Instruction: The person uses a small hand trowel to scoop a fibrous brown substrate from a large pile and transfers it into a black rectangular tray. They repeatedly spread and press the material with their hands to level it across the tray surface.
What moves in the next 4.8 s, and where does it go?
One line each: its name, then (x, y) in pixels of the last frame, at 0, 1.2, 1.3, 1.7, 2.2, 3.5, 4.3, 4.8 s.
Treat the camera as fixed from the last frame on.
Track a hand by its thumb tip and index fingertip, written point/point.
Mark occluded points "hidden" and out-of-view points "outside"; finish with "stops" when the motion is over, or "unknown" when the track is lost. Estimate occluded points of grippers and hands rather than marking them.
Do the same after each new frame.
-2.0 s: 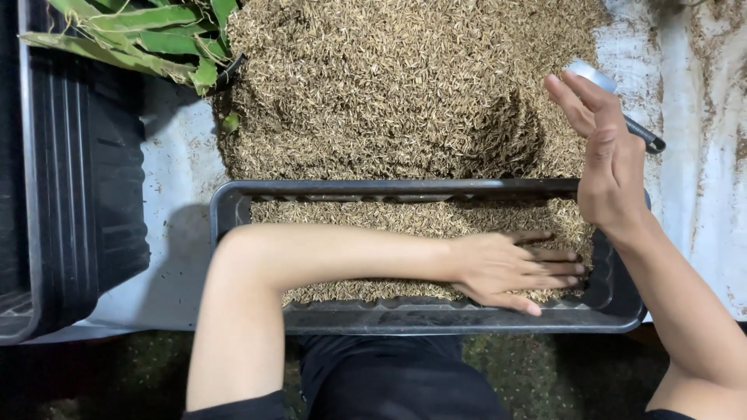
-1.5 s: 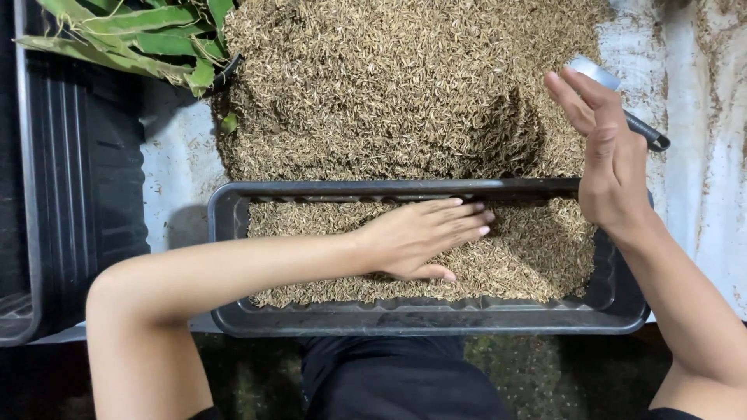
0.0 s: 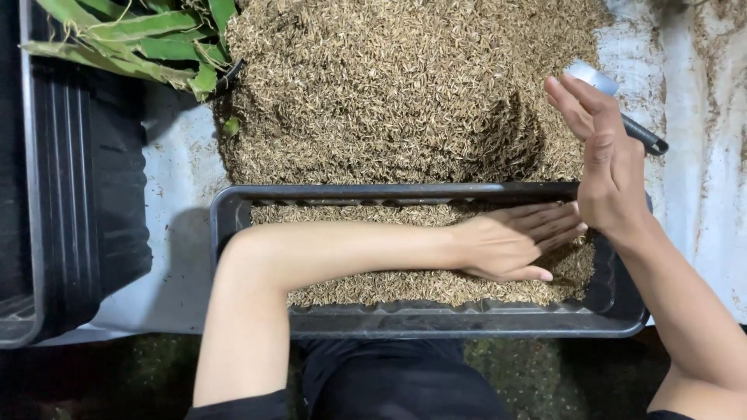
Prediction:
layer of fibrous brown husk substrate: (423, 254) (422, 254) (420, 251) (421, 256) (411, 260) (401, 260) (393, 261) (399, 260)
left hand: (553, 279)/(582, 226) (483, 315)/(531, 270) (483, 327)/(535, 289) (449, 284)/(493, 246) (428, 196)/(457, 195) (378, 113)/(400, 103) (375, 124)/(401, 115) (376, 128)/(404, 117)
right hand: (602, 137)/(567, 82) (613, 136)/(577, 77) (614, 138)/(575, 79) (608, 142)/(572, 81) (552, 206)/(523, 143) (282, 295)/(262, 242) (314, 308)/(274, 289) (384, 298)/(345, 268)

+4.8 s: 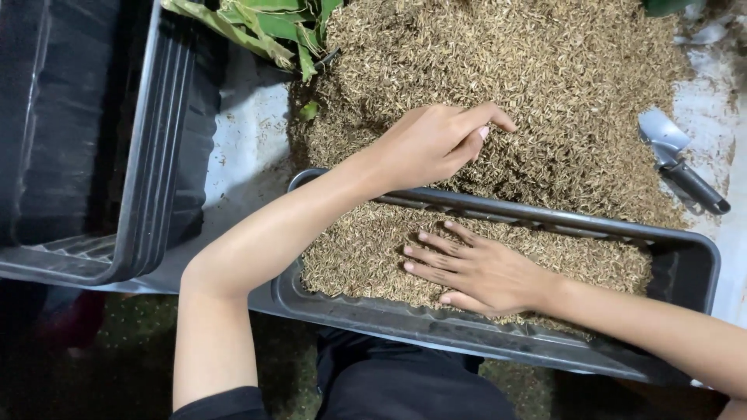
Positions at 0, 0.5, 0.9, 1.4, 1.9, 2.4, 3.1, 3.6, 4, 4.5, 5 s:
right hand: (443, 301)/(407, 265) (444, 305)/(410, 263) (439, 298)/(401, 263) (440, 307)/(404, 266) (432, 314)/(393, 276) (422, 312)/(383, 277) (357, 317)/(315, 283) (341, 282)/(349, 234) (342, 289)/(343, 237) (348, 323)/(318, 284) (393, 322)/(360, 275)

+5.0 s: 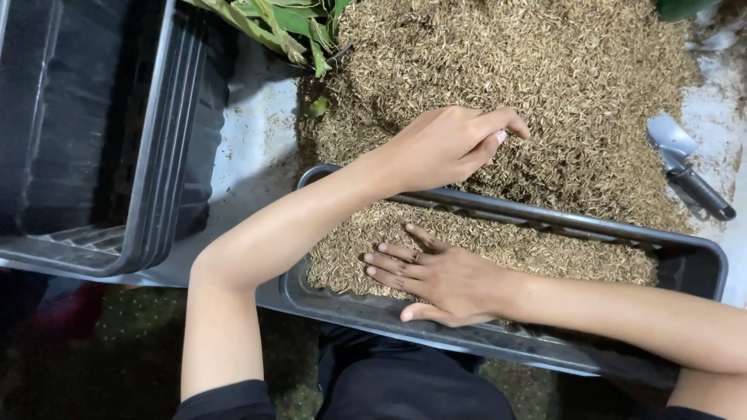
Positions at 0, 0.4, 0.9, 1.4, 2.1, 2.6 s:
layer of fibrous brown husk substrate: (476, 268) (477, 267) (480, 266) (481, 264) (483, 262) (491, 265)
left hand: (498, 138)/(521, 138) (495, 138)/(518, 139) (494, 139)/(513, 138) (493, 141)/(519, 142) (498, 147)/(523, 144) (523, 242)/(571, 239)
right hand: (401, 320)/(368, 272) (401, 308)/(369, 252) (423, 315)/(390, 259) (478, 325)/(447, 269) (498, 337)/(477, 281) (696, 275)/(624, 208)

